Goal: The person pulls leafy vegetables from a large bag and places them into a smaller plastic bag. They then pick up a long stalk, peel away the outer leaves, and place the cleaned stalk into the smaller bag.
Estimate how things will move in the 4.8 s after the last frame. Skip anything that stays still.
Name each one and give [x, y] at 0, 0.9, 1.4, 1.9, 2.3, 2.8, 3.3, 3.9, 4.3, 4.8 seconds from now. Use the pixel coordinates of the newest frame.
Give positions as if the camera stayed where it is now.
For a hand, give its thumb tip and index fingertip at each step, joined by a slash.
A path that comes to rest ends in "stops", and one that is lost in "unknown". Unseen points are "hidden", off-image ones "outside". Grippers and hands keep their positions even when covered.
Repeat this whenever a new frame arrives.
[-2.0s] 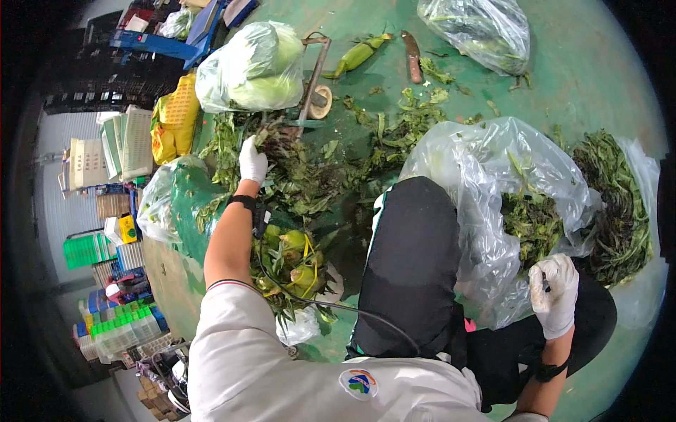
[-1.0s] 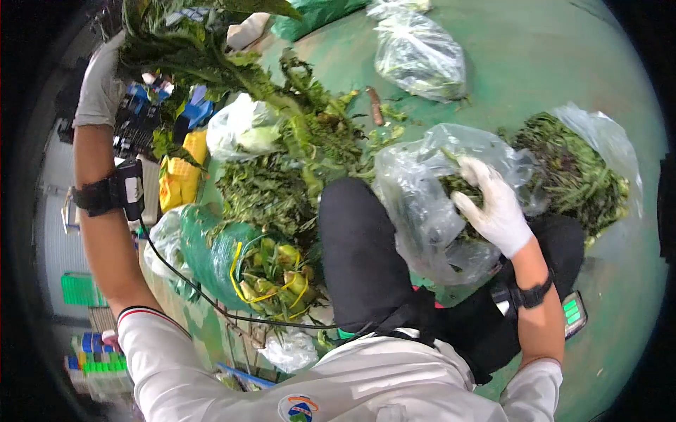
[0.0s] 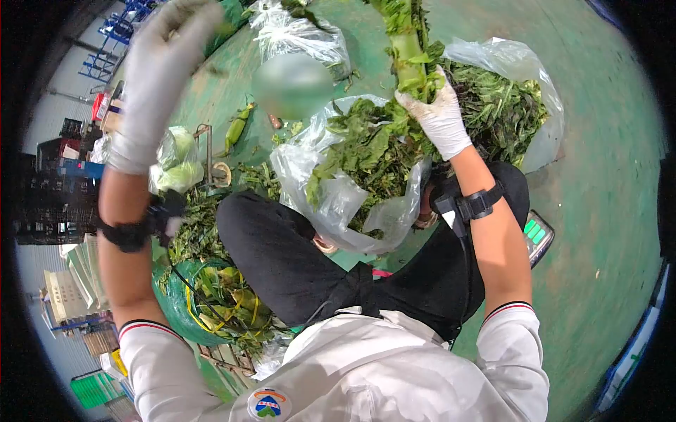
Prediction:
long leafy celtuce stalk: [405, 32] [418, 27] [394, 35] [390, 43] [331, 70] [281, 107] [250, 99] [269, 93] [235, 99] [258, 104]
left hand: [216, 11]/outside [291, 174]/[283, 172] [351, 139]/[359, 131] [333, 157]/[332, 149] [303, 111]/[309, 107] [287, 93]/[288, 91] [231, 80]/[242, 80] [240, 81]/[254, 77] [208, 90]/[217, 85] [231, 90]/[243, 84]
right hand: [397, 99]/[418, 65] [408, 83]/[425, 59] [390, 102]/[409, 73] [386, 104]/[398, 79] [344, 121]/[349, 107] [327, 132]/[333, 120] [368, 131]/[376, 128] [313, 112]/[310, 118] [344, 139]/[356, 134] [314, 110]/[314, 105]

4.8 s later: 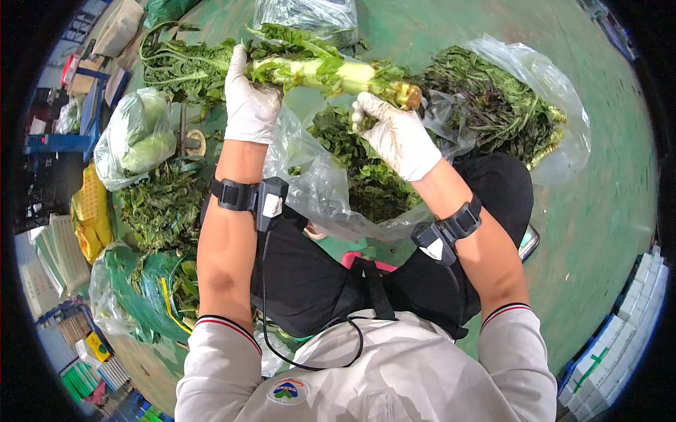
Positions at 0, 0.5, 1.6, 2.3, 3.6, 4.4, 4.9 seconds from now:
long leafy celtuce stalk: [275, 70] [271, 75] [265, 80] [235, 92] [235, 83] [277, 83] [276, 86]
left hand: [239, 46]/[255, 39] [231, 50]/[250, 44] [227, 45]/[255, 38] [189, 54]/[210, 47] [215, 60]/[217, 62] [263, 61]/[257, 75] [256, 63]/[252, 75]
right hand: [367, 96]/[363, 88] [353, 143]/[364, 156] [335, 130]/[343, 92] [344, 130]/[348, 132] [362, 118]/[372, 112] [329, 122]/[334, 84] [337, 121]/[331, 87]

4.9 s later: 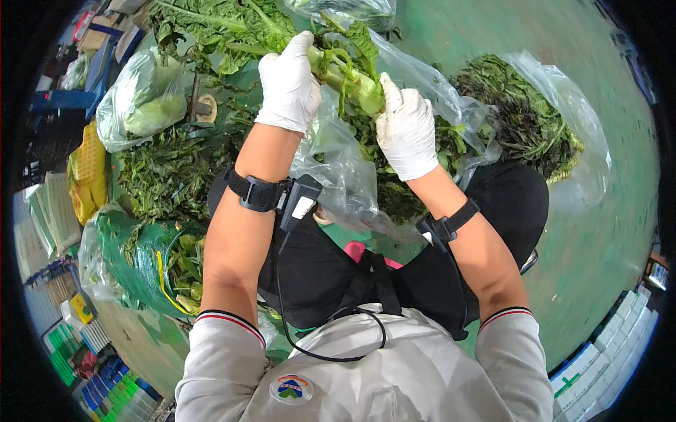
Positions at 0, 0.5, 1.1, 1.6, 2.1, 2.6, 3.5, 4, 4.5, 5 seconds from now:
long leafy celtuce stalk: [322, 63] [307, 61] [312, 60] [333, 69] [329, 65] [310, 71] [373, 97] [347, 93] [366, 95] [335, 91]
left hand: [305, 33]/[296, 46] [290, 31]/[288, 39] [294, 34]/[296, 42] [334, 31]/[348, 30] [324, 32]/[346, 27] [264, 15]/[320, 23] [367, 48]/[396, 62] [329, 30]/[377, 50] [359, 46]/[390, 63] [309, 34]/[360, 52]
right hand: [383, 114]/[386, 77] [367, 123]/[368, 95] [375, 129]/[377, 125] [373, 115]/[384, 92] [405, 115]/[399, 107] [417, 123]/[435, 111] [419, 88]/[418, 91] [446, 93]/[447, 84] [426, 81]/[422, 81] [469, 89]/[467, 84]

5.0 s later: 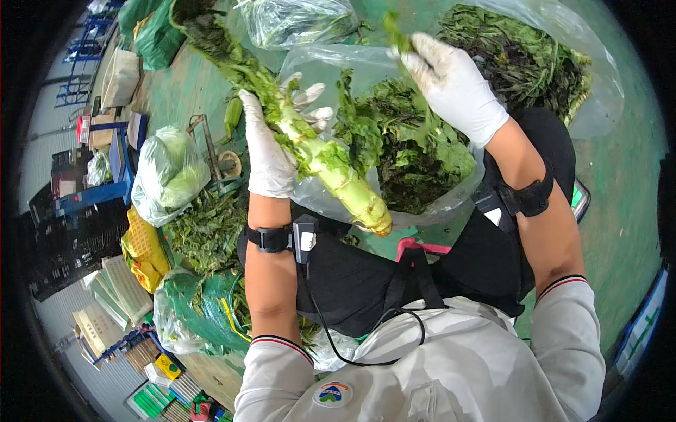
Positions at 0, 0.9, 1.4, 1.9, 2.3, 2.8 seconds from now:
long leafy celtuce stalk: [290, 124] [296, 108] [285, 106] [258, 107] [280, 96] [288, 94]
left hand: [240, 93]/[298, 78] [245, 81]/[319, 72] [242, 77]/[298, 77] [209, 95]/[260, 76] [231, 86]/[272, 66] [242, 88]/[255, 74]
right hand: [402, 59]/[404, 54] [339, 144]/[340, 128] [350, 167]/[351, 161] [357, 177]/[368, 108] [367, 162]/[377, 104] [372, 171]/[378, 117]

